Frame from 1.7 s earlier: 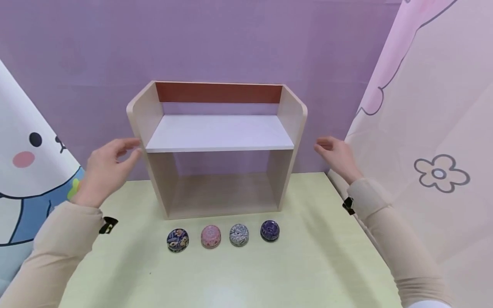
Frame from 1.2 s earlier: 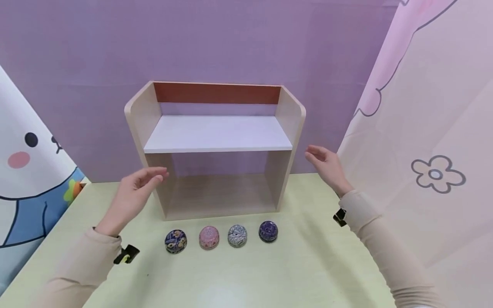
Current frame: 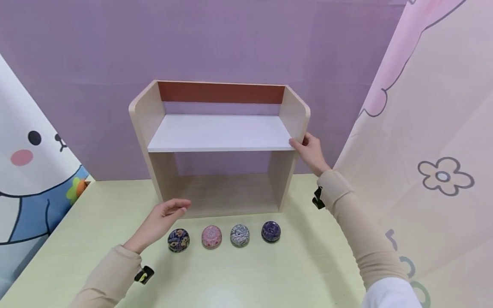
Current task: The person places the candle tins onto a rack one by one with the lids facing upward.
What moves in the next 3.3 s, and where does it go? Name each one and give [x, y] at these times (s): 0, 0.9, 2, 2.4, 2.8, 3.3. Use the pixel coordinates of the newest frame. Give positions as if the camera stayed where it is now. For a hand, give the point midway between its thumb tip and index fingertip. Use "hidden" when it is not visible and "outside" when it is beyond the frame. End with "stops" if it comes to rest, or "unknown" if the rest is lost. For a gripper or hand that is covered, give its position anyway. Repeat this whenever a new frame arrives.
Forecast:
left hand: [186, 207] [181, 233] [182, 238] [183, 236] [178, 233] [175, 227]

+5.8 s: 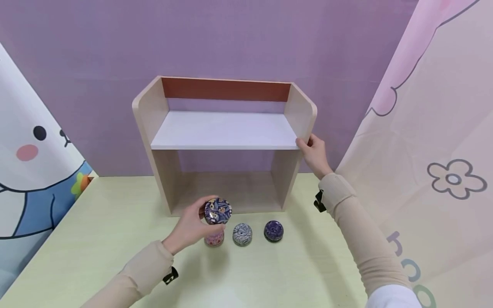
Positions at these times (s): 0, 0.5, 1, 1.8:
navy candle tin with multicolored floral pattern: [217, 211] [231, 197] [245, 175] [261, 140]
left hand: [220, 212] [234, 198] [248, 176] [265, 141]

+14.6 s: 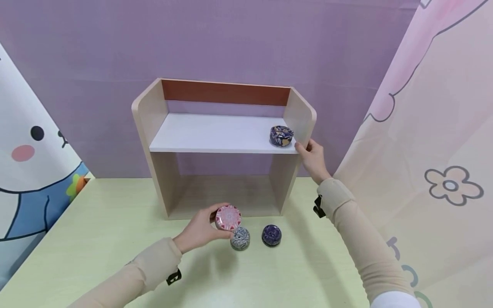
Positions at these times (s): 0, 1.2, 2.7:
pink patterned candle tin: [227, 218] [235, 166] [245, 132]
left hand: [230, 221] [238, 168] [248, 133]

